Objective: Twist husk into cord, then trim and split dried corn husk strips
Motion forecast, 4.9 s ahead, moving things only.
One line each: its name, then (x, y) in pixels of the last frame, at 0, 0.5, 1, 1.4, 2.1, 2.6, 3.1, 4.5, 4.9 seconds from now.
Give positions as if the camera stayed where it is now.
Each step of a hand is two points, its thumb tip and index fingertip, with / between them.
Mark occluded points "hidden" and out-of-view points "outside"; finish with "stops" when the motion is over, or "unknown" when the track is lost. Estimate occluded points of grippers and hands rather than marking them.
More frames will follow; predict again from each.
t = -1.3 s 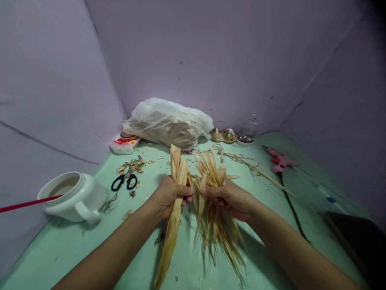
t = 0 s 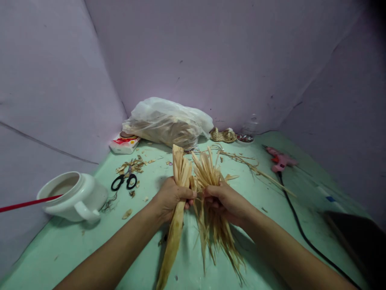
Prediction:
bundle of wide dried corn husks: (177, 207) (173, 206) (172, 207) (175, 205) (170, 203) (170, 202) (156, 195) (189, 210) (180, 209)
handful of split corn husk strips: (210, 184) (224, 178) (280, 159) (217, 192) (214, 203) hidden hidden hidden hidden
pile of thin corn husk strips: (216, 229) (216, 229) (216, 229) (216, 229) (216, 229) (216, 229) (211, 209) (194, 211) (194, 211)
left hand: (199, 196)/(196, 193) (195, 195)/(191, 191) (192, 194)/(189, 190) (199, 190)/(193, 185) (190, 182)/(184, 176) (190, 183)/(184, 176) (175, 172)/(170, 166) (205, 189)/(205, 189) (202, 194)/(197, 189)
right hand: (204, 195)/(211, 198) (218, 182)/(218, 182) (278, 141)/(284, 155) (209, 189)/(201, 193) (205, 191)/(214, 199) (259, 187)/(264, 190) (224, 200)/(235, 213) (202, 186)/(207, 192) (205, 182)/(206, 186)

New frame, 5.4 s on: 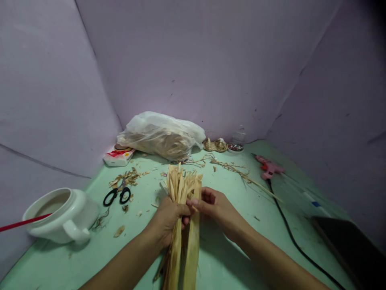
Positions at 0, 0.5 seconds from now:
left hand: (195, 212)/(193, 208) (193, 206)/(188, 201)

